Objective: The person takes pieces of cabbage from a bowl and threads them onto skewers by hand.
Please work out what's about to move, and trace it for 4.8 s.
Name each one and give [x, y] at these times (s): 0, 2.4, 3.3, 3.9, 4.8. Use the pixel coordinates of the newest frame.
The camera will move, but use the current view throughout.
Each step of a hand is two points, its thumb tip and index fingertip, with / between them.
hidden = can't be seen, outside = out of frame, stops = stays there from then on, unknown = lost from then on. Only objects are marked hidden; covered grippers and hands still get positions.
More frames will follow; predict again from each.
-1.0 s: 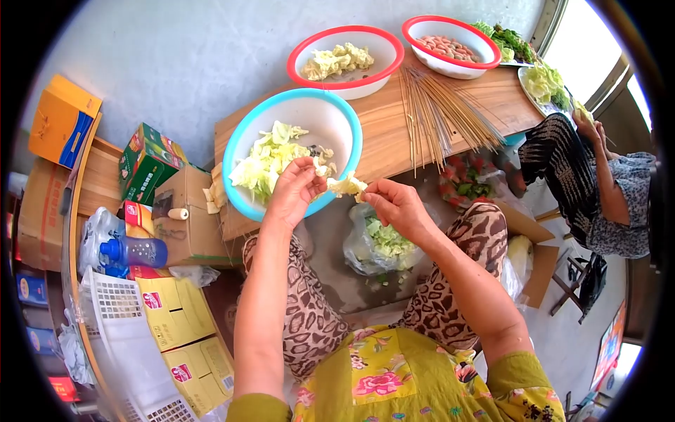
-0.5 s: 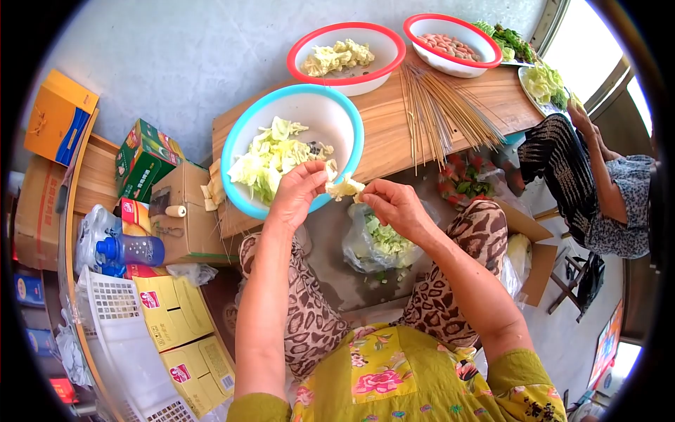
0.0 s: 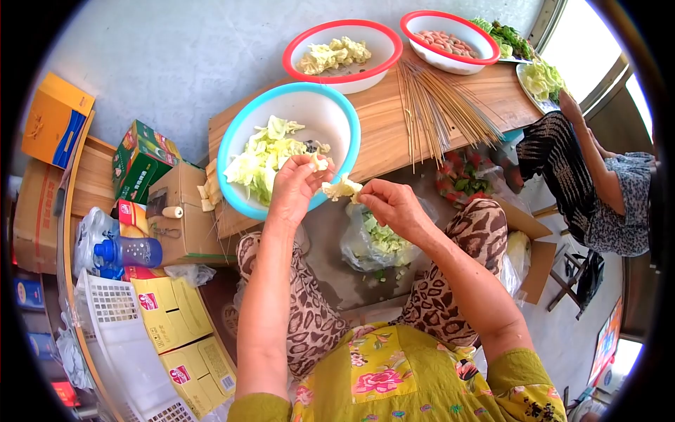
pale cabbage piece: [319, 162] [322, 165] [325, 168] [328, 171] [328, 178]

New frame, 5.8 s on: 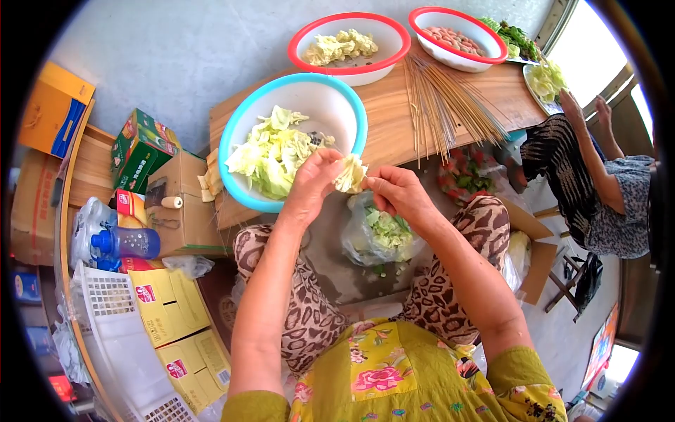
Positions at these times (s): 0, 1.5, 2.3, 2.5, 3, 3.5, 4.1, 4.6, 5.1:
bamboo skewer loaded with cabbage: [352, 175] [359, 167] [351, 172] [349, 174] [346, 176] [346, 176] [346, 176] [363, 165] [372, 159]
small cabbage piece: hidden [311, 149] [315, 142] [317, 144] [319, 145] [323, 145] [335, 162] hidden hidden
left hand: [337, 162]/[335, 155] [309, 151]/[310, 136] [311, 146]/[314, 137] [311, 146]/[313, 138] [315, 146]/[316, 139] [316, 148]/[317, 140] [328, 160]/[331, 153] [307, 150]/[309, 141] [315, 172]/[320, 160]
right hand: [370, 180]/[366, 188] [379, 175]/[374, 185] [370, 182]/[368, 190] [368, 184]/[367, 192] [366, 186]/[365, 193] [366, 186]/[365, 193] [366, 187]/[366, 193] [381, 177]/[378, 183] [389, 173]/[386, 180]

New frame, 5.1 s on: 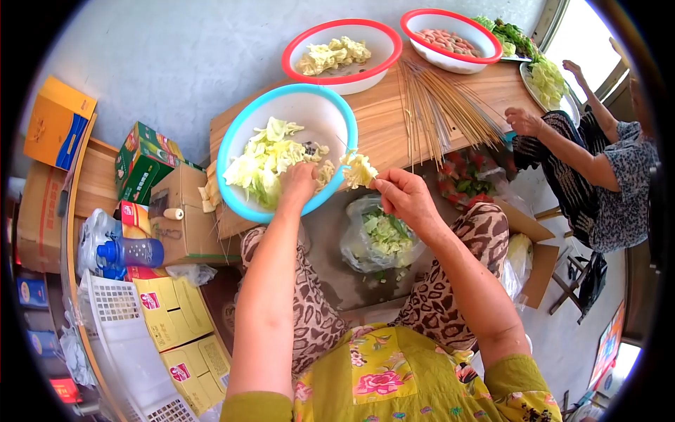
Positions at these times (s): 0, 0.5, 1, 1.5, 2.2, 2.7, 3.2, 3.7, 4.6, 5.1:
bamboo skewer loaded with cabbage: [360, 170] [359, 171] [355, 174] [356, 175] [343, 181] [340, 186] [340, 186] [339, 187] [339, 192] [332, 190]
pale cabbage leaf piece: hidden hidden hidden [302, 151] [296, 151] [305, 155] [307, 155] [306, 156] [301, 164] [308, 171]
left hand: [310, 182]/[315, 170] [304, 182]/[308, 177] [317, 178]/[317, 174] [296, 145]/[295, 142] [292, 150]/[292, 144] [300, 155]/[298, 149] [303, 155]/[302, 150] [305, 158]/[302, 149] [306, 168]/[305, 151] [315, 174]/[316, 157]
right hand: [378, 183]/[375, 190] [378, 184]/[375, 190] [374, 185]/[372, 192] [373, 187]/[372, 194] [362, 191]/[362, 199] [358, 194]/[359, 201] [358, 195]/[358, 202] [358, 195]/[359, 203] [357, 200]/[357, 206] [353, 198]/[351, 205]

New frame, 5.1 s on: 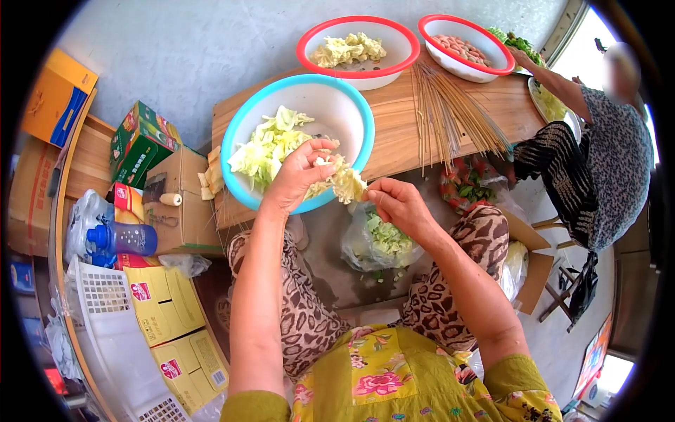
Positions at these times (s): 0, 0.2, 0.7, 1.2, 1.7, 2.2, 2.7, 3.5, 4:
bamboo skewer loaded with cabbage: [349, 185] [350, 182] [346, 181] [346, 180] [332, 152] [325, 138] [318, 103] [361, 44] [364, 45]
left hand: [334, 166]/[334, 149] [338, 162]/[342, 152] [335, 159]/[336, 154] [339, 161]/[339, 156] [296, 134]/[306, 141] [317, 143]/[313, 132] [291, 136]/[295, 131] [304, 137]/[313, 135] [303, 138]/[311, 135]
right hand: [371, 194]/[367, 201] [372, 189]/[367, 199] [373, 193]/[369, 198] [374, 193]/[369, 199] [375, 195]/[364, 200] [361, 198]/[353, 197] [375, 149]/[366, 154] [368, 55]/[371, 58] [423, 54]/[425, 56]

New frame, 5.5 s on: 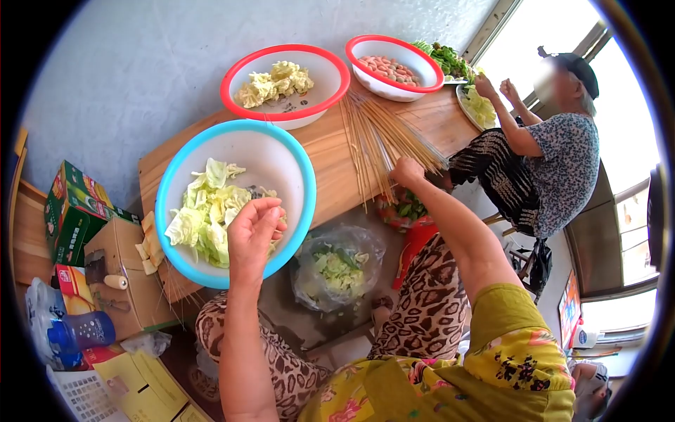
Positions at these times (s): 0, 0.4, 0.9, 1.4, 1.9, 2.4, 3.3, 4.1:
thin bamboo skewer: hidden [389, 163] [331, 267] [336, 221] [338, 205] [345, 199] [320, 223] [316, 222]
left hand: [274, 210]/[278, 204] [276, 212]/[280, 207] [313, 228]/[318, 224] [307, 240]/[313, 241] [253, 211]/[255, 208] [267, 216]/[266, 215] [264, 194]/[270, 189] [263, 194]/[269, 191]
right hand: [394, 172]/[400, 172] [387, 180]/[389, 185] [345, 294]/[346, 295] [338, 209]/[332, 214] [337, 184]/[323, 185] [345, 190]/[331, 194] [324, 227]/[309, 228] [322, 226]/[306, 227]

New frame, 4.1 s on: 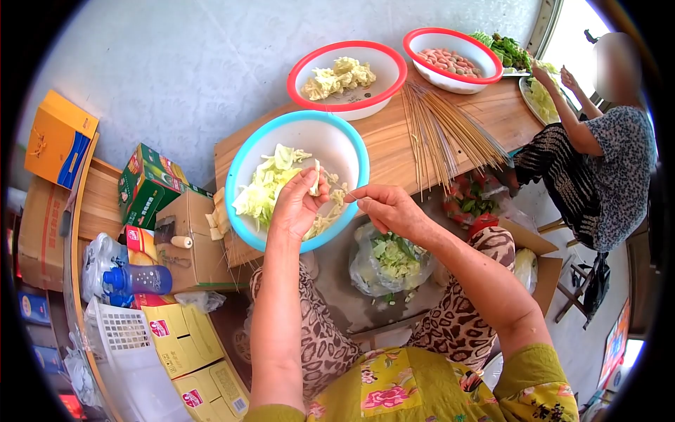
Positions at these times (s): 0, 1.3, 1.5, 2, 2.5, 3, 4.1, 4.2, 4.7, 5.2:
thin bamboo skewer: [356, 199] [356, 199] [356, 200] [355, 202] [355, 204] [353, 206] [370, 185] [372, 184] [370, 190] [359, 201]
left hand: [313, 173]/[319, 171] [311, 174]/[317, 173] [311, 175]/[317, 173] [310, 179]/[315, 175] [310, 181]/[315, 178] [315, 184]/[320, 180] [311, 212]/[315, 207] [309, 212]/[312, 208] [318, 191]/[317, 190] [312, 175]/[318, 170]
right hand: [361, 202]/[348, 203] [359, 204]/[348, 204] [360, 204]/[348, 205] [360, 207]/[348, 208] [359, 208]/[346, 209] [359, 210]/[345, 211] [376, 188]/[367, 198] [377, 188]/[369, 198] [375, 194]/[368, 203] [362, 205]/[357, 213]

